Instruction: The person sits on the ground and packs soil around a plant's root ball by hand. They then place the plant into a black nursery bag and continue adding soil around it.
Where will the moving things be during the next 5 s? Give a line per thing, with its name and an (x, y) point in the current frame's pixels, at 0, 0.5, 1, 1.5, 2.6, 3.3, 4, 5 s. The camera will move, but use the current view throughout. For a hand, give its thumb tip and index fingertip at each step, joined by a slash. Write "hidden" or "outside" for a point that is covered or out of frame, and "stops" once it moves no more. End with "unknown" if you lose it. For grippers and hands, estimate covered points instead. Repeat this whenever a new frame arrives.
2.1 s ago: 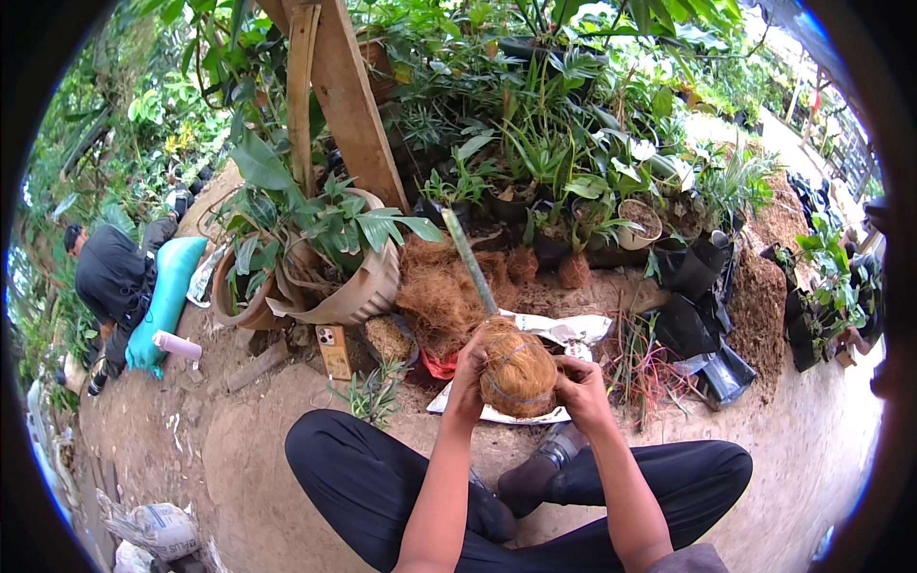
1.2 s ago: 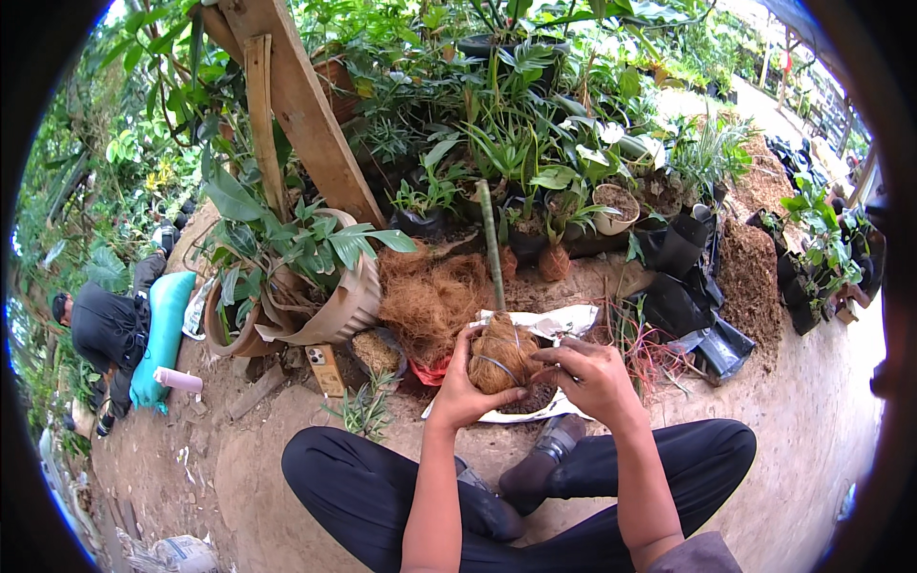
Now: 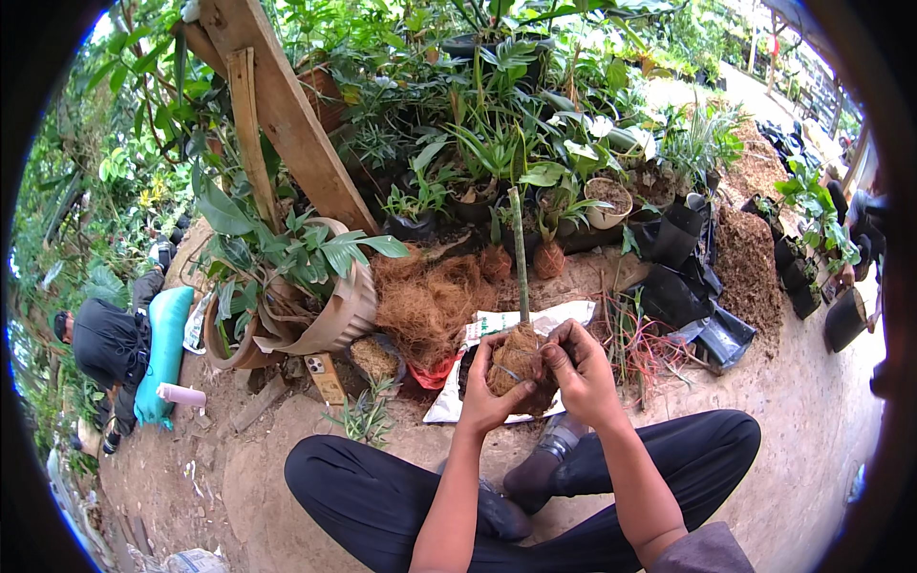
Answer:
left hand: (537, 384)/(510, 338) (515, 368)/(487, 334) (519, 370)/(489, 332) (527, 375)/(490, 334) (537, 374)/(528, 342) (509, 386)/(500, 358) stops
right hand: (540, 350)/(549, 352) (552, 354)/(555, 350) (544, 354)/(537, 352) (537, 359)/(536, 349) (548, 356)/(548, 345) (522, 358)/(522, 359) (531, 358)/(518, 358) (523, 370)/(517, 357)

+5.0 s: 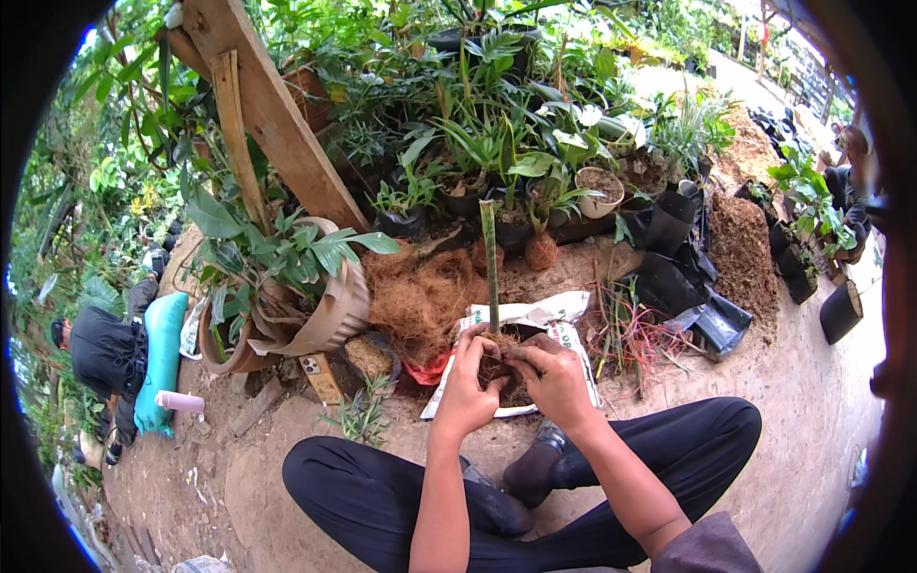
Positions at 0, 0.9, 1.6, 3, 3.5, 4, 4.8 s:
left hand: (501, 379)/(494, 352) (511, 396)/(509, 364) (510, 387)/(510, 358) (503, 381)/(496, 356) (514, 387)/(509, 357) (513, 383)/(508, 356) (504, 369)/(488, 343)
right hand: (517, 363)/(511, 350) (520, 369)/(526, 367) (525, 364)/(525, 357) (526, 363)/(518, 349) (525, 360)/(522, 355) stops

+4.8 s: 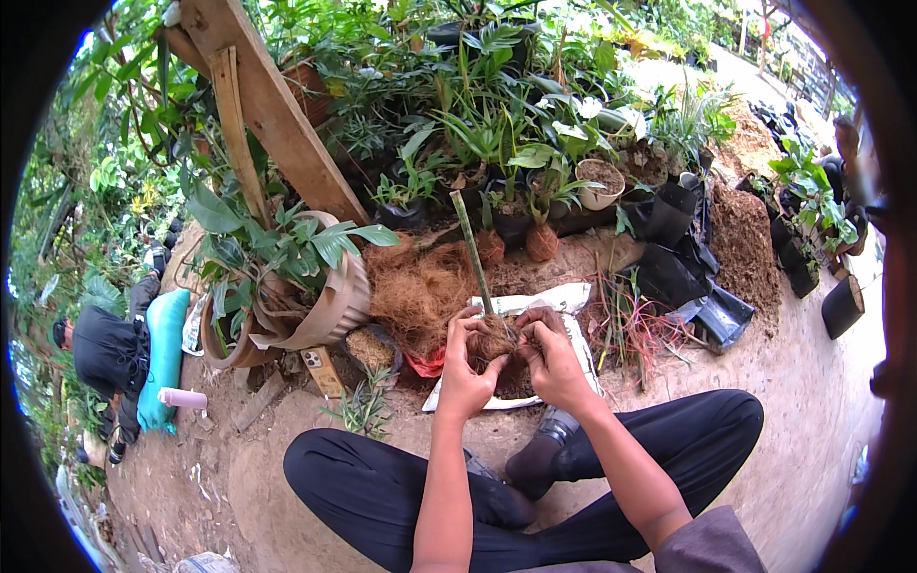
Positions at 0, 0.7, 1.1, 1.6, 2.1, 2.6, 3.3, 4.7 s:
coir-wrapped root ball with a tall snake plant leaf: (493, 344) (491, 342) (492, 343) (504, 352) (495, 345) (464, 343) (455, 350) (539, 326)
left hand: (505, 360)/(489, 334) (503, 358)/(474, 324) (507, 362)/(478, 323) (514, 367)/(486, 321) (507, 341)/(490, 322) (457, 325)/(442, 323) (429, 329)/(418, 329) (548, 367)/(503, 314)
right hand: (524, 348)/(526, 342) (530, 332)/(532, 321) (521, 343)/(525, 332) (534, 333)/(531, 334) (542, 328)/(533, 330) (503, 358)/(510, 370) (483, 374)/(489, 398) (574, 303)/(538, 301)

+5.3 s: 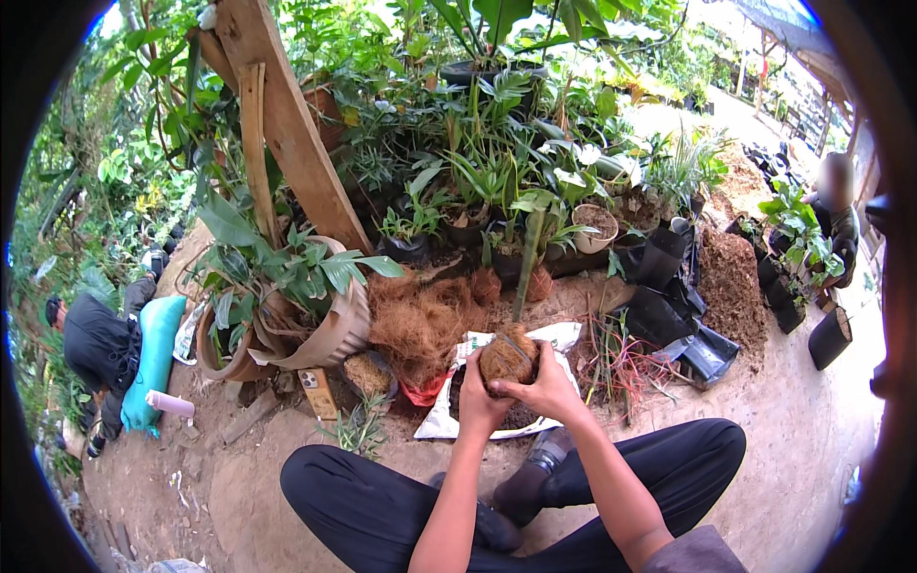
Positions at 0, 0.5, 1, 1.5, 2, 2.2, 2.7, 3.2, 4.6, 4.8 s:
coir-wrapped root ball with a tall snake plant leaf: (509, 360) (530, 307) (516, 287) stops
left hand: (524, 388)/(485, 348) (518, 384)/(461, 357) (508, 393)/(463, 373) (502, 392)/(464, 373) (490, 297)/(459, 276) (490, 302)/(463, 275) (487, 300)/(469, 274) (490, 299)/(470, 273) (507, 325)/(483, 298) (512, 357)/(492, 324)
right hand: (498, 381)/(527, 345) (518, 324)/(544, 301) (508, 303)/(536, 286) (504, 302)/(533, 282) (503, 305)/(529, 281) (505, 306)/(527, 281) (507, 302)/(529, 278) (514, 297)/(536, 280) (600, 319)/(600, 319) (618, 346)/(617, 345)

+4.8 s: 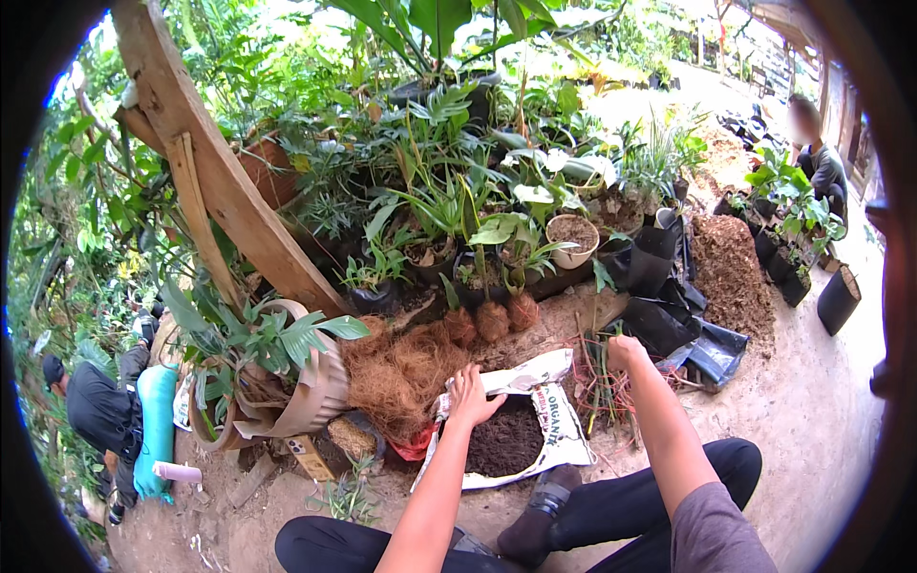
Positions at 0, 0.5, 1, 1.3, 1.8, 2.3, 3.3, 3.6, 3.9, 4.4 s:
long green leaf cutting: (599, 375) (618, 357) (597, 379) (595, 395) (592, 401) (596, 391) (441, 328) (381, 316) (386, 378) (405, 369)
left hand: (502, 395)/(475, 364) (466, 417)/(447, 391) (489, 429)/(470, 403) (533, 432)/(518, 416) (546, 433)/(536, 422) (556, 423)/(551, 416) (492, 367)/(488, 353) (414, 377)/(409, 362) (402, 420)/(397, 409) (416, 416)/(413, 406)
right hand: (616, 363)/(615, 361) (614, 361)/(623, 353) (602, 398)/(599, 396) (595, 422)/(594, 413) (577, 431)/(584, 422) (604, 400)/(608, 406) (502, 396)/(510, 378) (479, 373)/(479, 369) (497, 415)/(502, 402) (506, 425)/(511, 418)

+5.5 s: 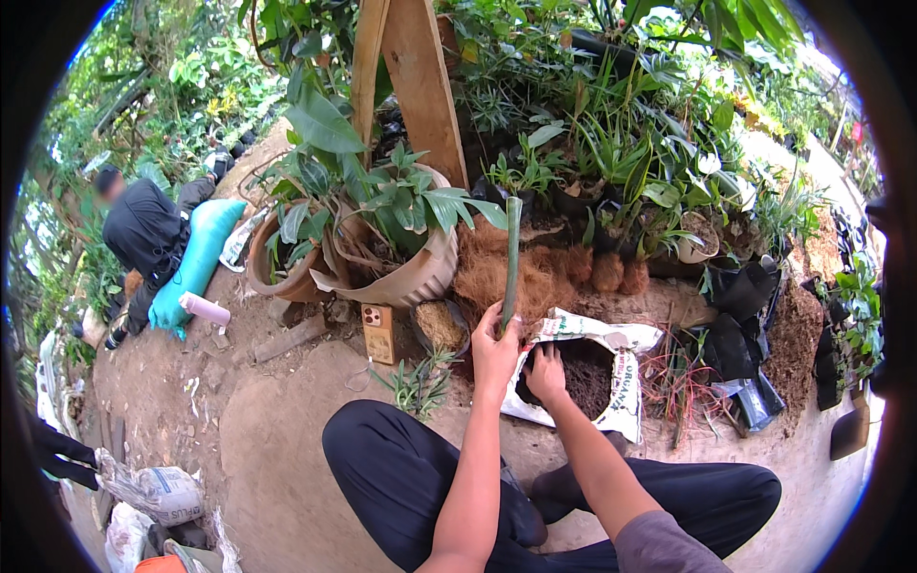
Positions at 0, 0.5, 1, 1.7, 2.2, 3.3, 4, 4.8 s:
long green leaf cutting: (512, 265) (512, 264) (509, 260) (500, 265) (489, 266) (502, 264) (513, 264) (517, 263)
left hand: (517, 316)/(514, 306) (518, 315)/(514, 303) (515, 309)/(507, 298) (511, 306)/(510, 304) (500, 308)/(499, 305) (506, 313)/(505, 312) (518, 313)/(518, 309) (522, 312)/(521, 309)
right hand: (527, 367)/(540, 347) (550, 374)/(549, 366) (532, 382)/(531, 365) (570, 353)/(568, 355) (578, 362)/(571, 368) (597, 350)/(587, 374) (567, 395)/(583, 383) (558, 366)/(577, 362)

